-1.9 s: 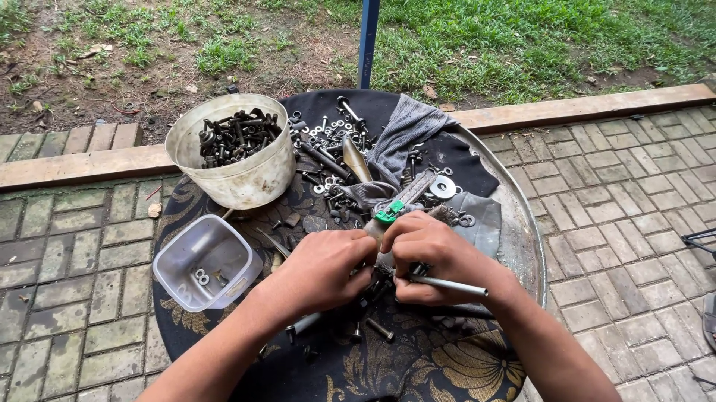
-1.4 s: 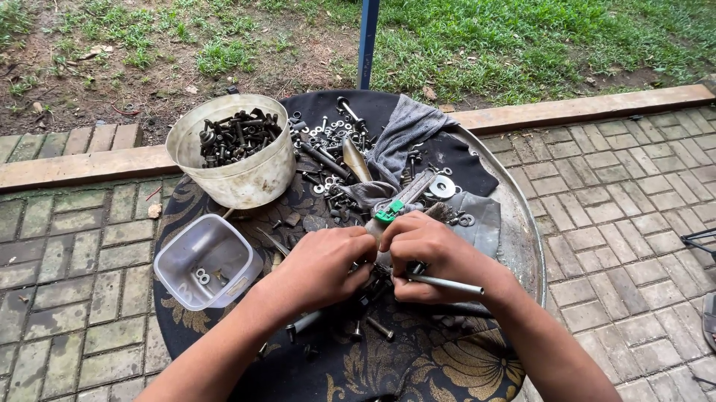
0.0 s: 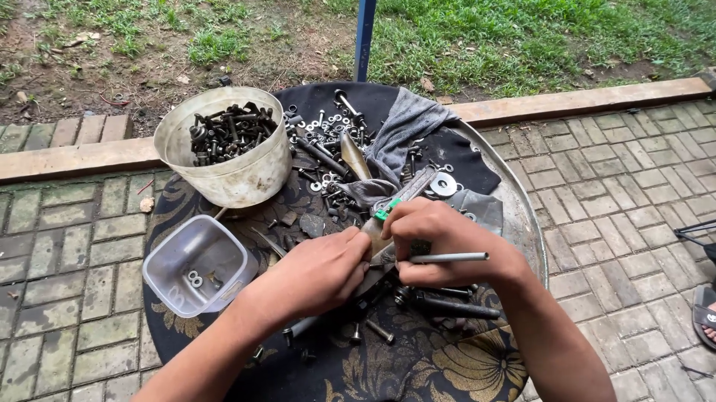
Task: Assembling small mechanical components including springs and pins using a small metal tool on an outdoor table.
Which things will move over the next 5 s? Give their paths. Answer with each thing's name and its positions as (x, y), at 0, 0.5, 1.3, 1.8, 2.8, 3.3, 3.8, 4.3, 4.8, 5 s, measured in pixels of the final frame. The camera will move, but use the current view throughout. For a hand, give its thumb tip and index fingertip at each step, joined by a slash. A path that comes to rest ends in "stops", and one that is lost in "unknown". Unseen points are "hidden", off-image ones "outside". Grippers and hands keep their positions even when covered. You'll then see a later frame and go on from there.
thin metal tool with wire tip: (436, 258) (432, 261) (429, 277) (433, 277) (433, 275) (434, 275) (449, 262) (498, 240) (469, 283) (463, 271)
small metal bolt: (373, 266) (364, 261) hidden hidden hidden hidden (377, 259) (391, 252) stops
left hand: (363, 268)/(356, 260) (363, 269)/(355, 259) (366, 258)/(354, 259) (371, 267)/(358, 264) (370, 269)/(359, 264) (372, 270)/(358, 265) (371, 266)/(364, 263) (378, 248)/(385, 252) (378, 244)/(384, 245) (381, 247)/(380, 247)
right hand: (398, 265)/(409, 264) (394, 265)/(405, 265) (390, 272)/(404, 272) (392, 278)/(410, 276) (395, 278)/(413, 277) (394, 278)/(413, 276) (394, 259)/(409, 263) (424, 233)/(406, 240) (386, 265)/(398, 256) (389, 251)/(395, 250)

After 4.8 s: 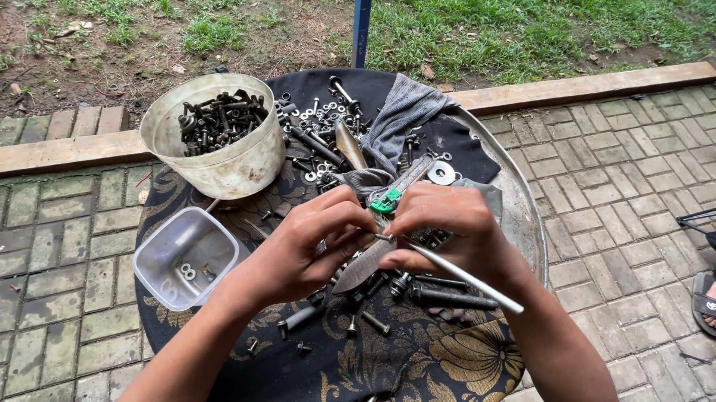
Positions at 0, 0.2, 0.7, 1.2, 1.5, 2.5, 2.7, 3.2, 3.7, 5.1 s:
thin metal tool with wire tip: (462, 275) (457, 262) (456, 259) (444, 250) (422, 258) (441, 207) (460, 227) (464, 295) (494, 279) (456, 210)
wooden-handled wire brush: (378, 254) (378, 254) (378, 254) (378, 254) (377, 255) (381, 180) stops
small metal bolt: (381, 237) (383, 238) (382, 238) (377, 231) (357, 204) (346, 257) hidden hidden hidden hidden
left hand: (369, 234)/(376, 236) (372, 238)/(372, 238) (367, 239)/(367, 239) (366, 238)/(362, 238) (356, 211)/(352, 211) (365, 260)/(364, 257) (390, 307)/(392, 304) (394, 312)/(396, 311) (369, 291)/(370, 287) (381, 277)/(381, 276)
right hand: (377, 257)/(390, 247) (381, 242)/(387, 241) (381, 241)/(386, 246) (377, 238)/(386, 240) (366, 252)/(377, 240) (408, 185)/(393, 178) (410, 213)/(417, 210) (432, 296)/(433, 273) (449, 274)/(454, 268) (409, 202)/(411, 191)

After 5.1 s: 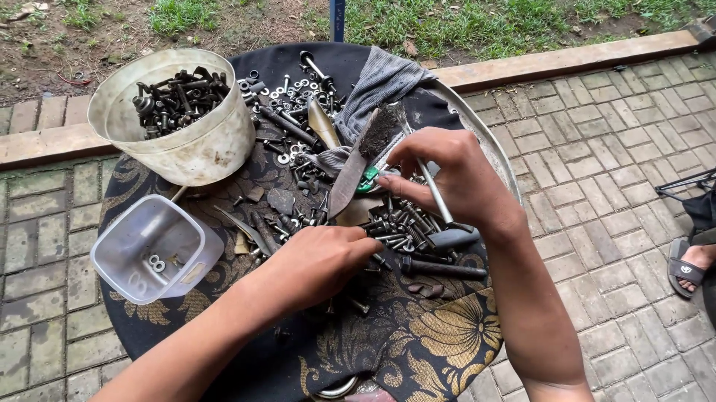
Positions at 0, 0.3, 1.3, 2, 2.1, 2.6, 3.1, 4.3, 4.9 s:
thin metal tool with wire tip: (431, 184) (425, 187) (429, 190) (402, 208) (405, 212) (396, 223) (393, 224) (408, 196) (391, 276)
small metal bolt: hidden hidden (333, 215) (326, 195) (326, 195) (330, 206) (327, 202) (339, 244) (322, 267)
left hand: (359, 258)/(360, 256) (378, 246)/(377, 245) (328, 222)/(316, 222) (316, 201)/(309, 207) (316, 203)/(308, 207) (308, 212)/(309, 216) (308, 208)/(308, 214) (323, 248)/(324, 248) (315, 277)/(305, 275)
right hand: (383, 178)/(384, 167) (382, 175)/(385, 164) (376, 160)/(359, 166) (365, 199)/(364, 199) (367, 200)/(369, 202) (359, 219)/(370, 225) (355, 220)/(369, 224) (366, 187)/(375, 188) (340, 271)/(359, 273)

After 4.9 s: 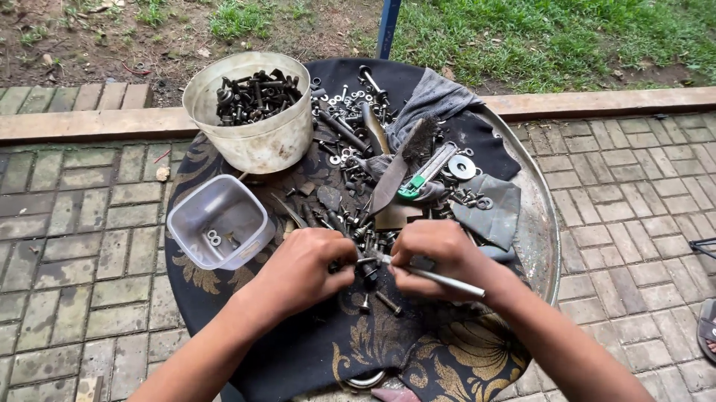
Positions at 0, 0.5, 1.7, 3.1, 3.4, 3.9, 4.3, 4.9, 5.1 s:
thin metal tool with wire tip: (434, 277) (431, 290) (428, 280) (434, 281) (431, 283) (437, 281) (438, 277) (445, 265) (437, 274)
right hand: (386, 265)/(404, 270) (385, 277)/(403, 283) (385, 272)/(397, 275) (391, 278)/(400, 282) (388, 278)/(397, 283) (394, 278)/(403, 282) (395, 271)/(408, 275) (400, 270)/(411, 273) (395, 277)/(408, 280)

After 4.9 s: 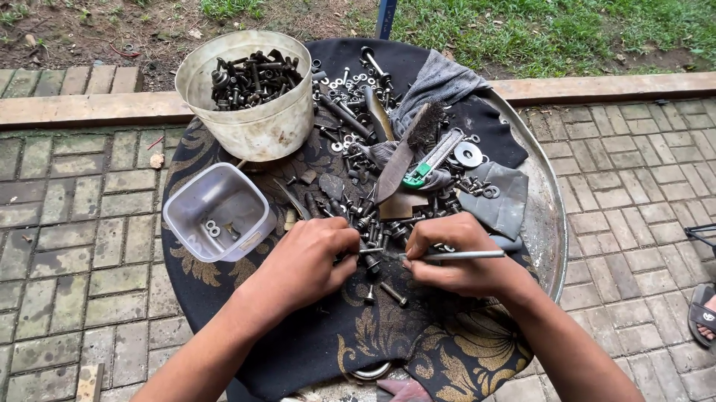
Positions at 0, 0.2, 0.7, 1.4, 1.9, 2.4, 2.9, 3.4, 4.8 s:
thin metal tool with wire tip: (452, 256) (444, 266) (440, 265) (438, 270) (432, 279) (432, 274) (437, 275) (434, 276) (443, 270)
left hand: (356, 258)/(348, 260) (357, 255)/(348, 259) (357, 256)/(349, 258) (355, 253)/(351, 255) (353, 252)/(347, 254) (355, 251)/(346, 254) (353, 248)/(345, 255) stops
right hand: (406, 261)/(418, 265) (401, 268)/(414, 272) (394, 260)/(404, 262) (392, 261)/(405, 264) (389, 272)/(405, 273) (388, 262)/(402, 264) (389, 264)/(404, 268) (388, 270)/(405, 273) (402, 264)/(413, 265)

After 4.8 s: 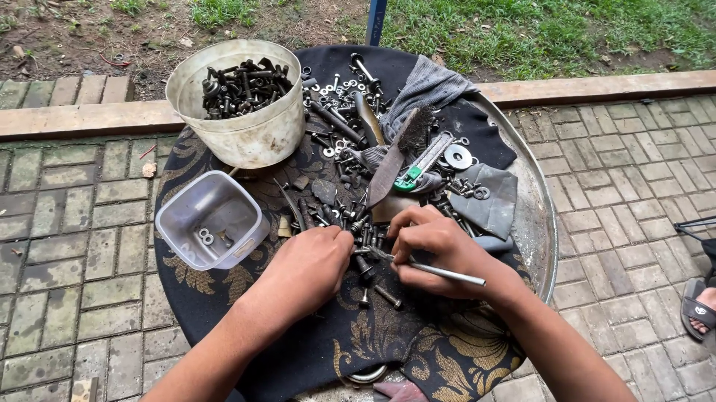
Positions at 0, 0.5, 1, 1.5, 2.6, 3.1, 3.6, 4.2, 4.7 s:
thin metal tool with wire tip: (435, 270) (435, 274) (436, 269) (435, 266) (437, 268) (439, 279) (438, 279) (431, 280) (425, 285)
right hand: (395, 265)/(406, 266) (393, 270)/(405, 273) (397, 264)/(408, 265) (394, 259)/(405, 260) (392, 256)/(403, 258) (390, 262)/(406, 266) (389, 267)/(407, 269) (385, 268)/(403, 271) (378, 265)/(390, 269)

